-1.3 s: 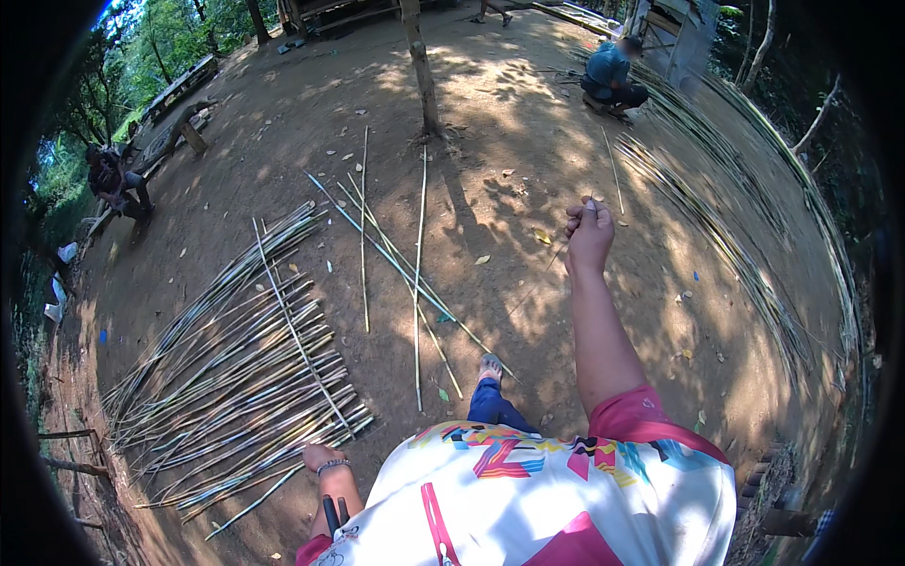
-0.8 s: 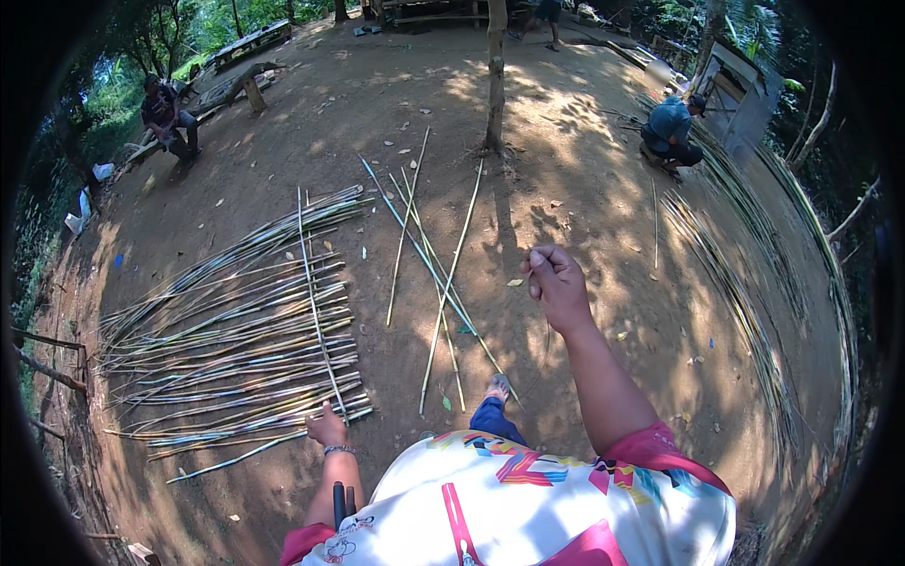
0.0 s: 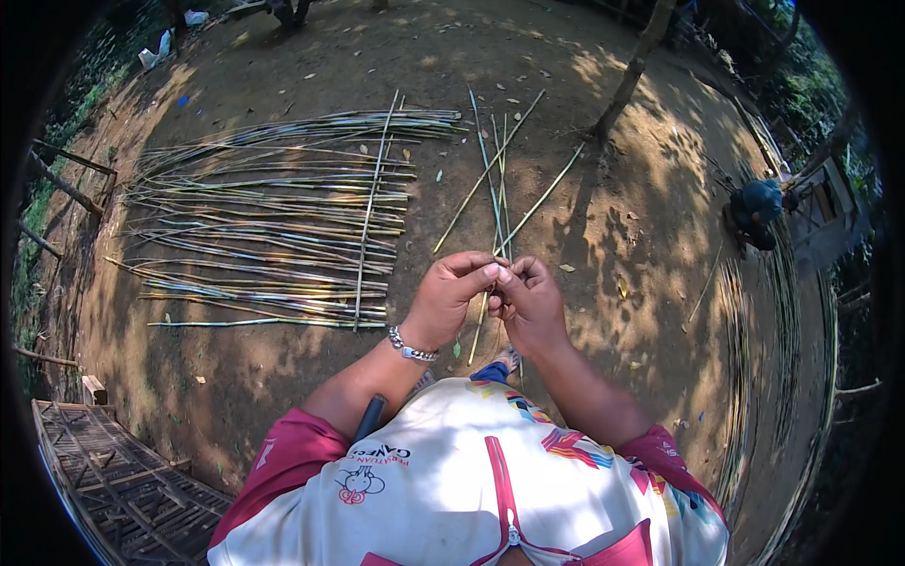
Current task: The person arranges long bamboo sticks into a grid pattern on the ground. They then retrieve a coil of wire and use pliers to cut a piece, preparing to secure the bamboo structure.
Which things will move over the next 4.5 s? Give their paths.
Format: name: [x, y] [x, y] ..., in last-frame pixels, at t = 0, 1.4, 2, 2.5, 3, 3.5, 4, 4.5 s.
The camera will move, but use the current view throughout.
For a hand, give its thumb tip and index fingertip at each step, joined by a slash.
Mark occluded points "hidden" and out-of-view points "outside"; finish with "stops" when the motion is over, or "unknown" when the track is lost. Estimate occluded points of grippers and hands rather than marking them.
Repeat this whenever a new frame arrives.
thin piece of wire: [501, 280] [475, 287] [406, 375] [687, 283] [700, 261] hidden hidden hidden
left hand: [493, 269]/[505, 267] [465, 267]/[473, 270] [261, 347]/[263, 342] [249, 423]/[247, 418] [309, 409]/[311, 408] [375, 328]/[381, 325] [370, 420]/[375, 421] [343, 411]/[350, 410]
right hand: [504, 271]/[510, 271] [486, 300]/[484, 296] [533, 379]/[527, 374] [647, 324]/[651, 320] [634, 282]/[642, 281] [422, 340]/[419, 351] [461, 385]/[462, 384] [413, 412]/[422, 414]

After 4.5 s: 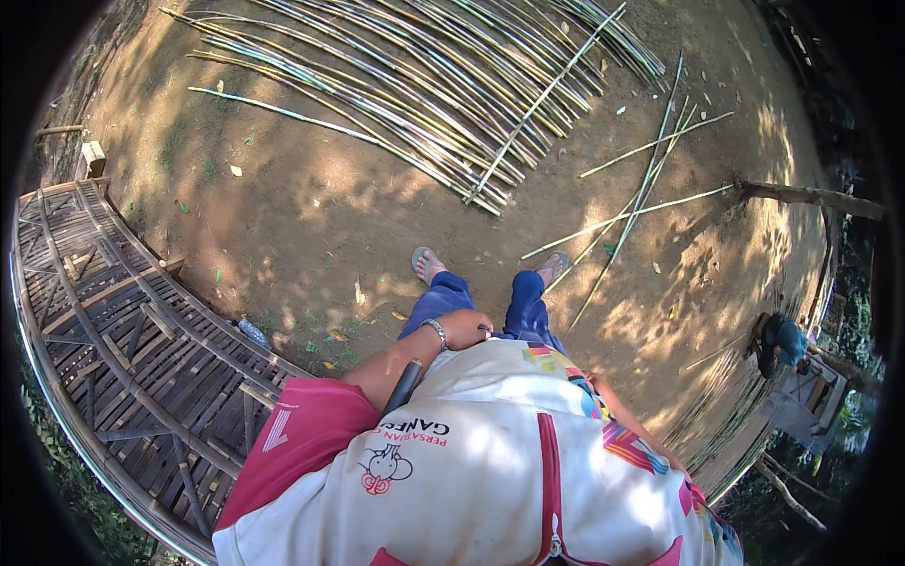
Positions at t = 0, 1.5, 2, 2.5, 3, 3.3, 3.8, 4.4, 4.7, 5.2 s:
black-handled pliers: [404, 388] [404, 388] [404, 388] [404, 388] [404, 388] hidden hidden hidden hidden [575, 196]
pale bamboo crosspiece: [543, 98] [543, 98] [543, 98] [543, 98] [543, 98] [543, 98] [491, 145] [495, 158] [499, 183] [499, 183]
left hand: [487, 340]/[487, 336] [613, 250]/[606, 243] [605, 229]/[599, 221] [578, 167]/[574, 164] [555, 154]/[548, 153] [499, 173]/[501, 174] [478, 174]/[481, 174] [482, 179]/[483, 180] [480, 196]/[482, 194] [481, 222]/[483, 219]
right hand: [567, 384]/[568, 386] [643, 161]/[645, 161] [593, 139]/[597, 135] [527, 92]/[532, 81] [439, 155]/[444, 151] [437, 191]/[436, 189] [457, 189]/[456, 189] [466, 196]/[459, 193] [517, 211]/[510, 205] [572, 203]/[574, 204]

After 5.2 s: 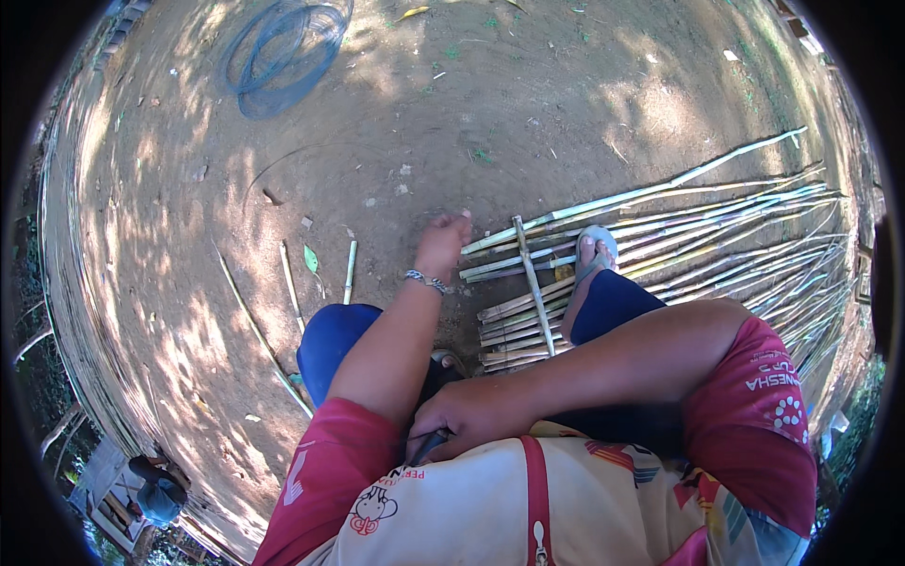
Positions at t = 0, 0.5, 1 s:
black-handled pliers: [427, 447] [455, 225] [390, 198]
left hand: [470, 220]/[469, 226] [463, 268]/[476, 216] [381, 231]/[369, 212]
right hand: [431, 471]/[420, 459] [510, 210]/[507, 190] [624, 119]/[639, 106]

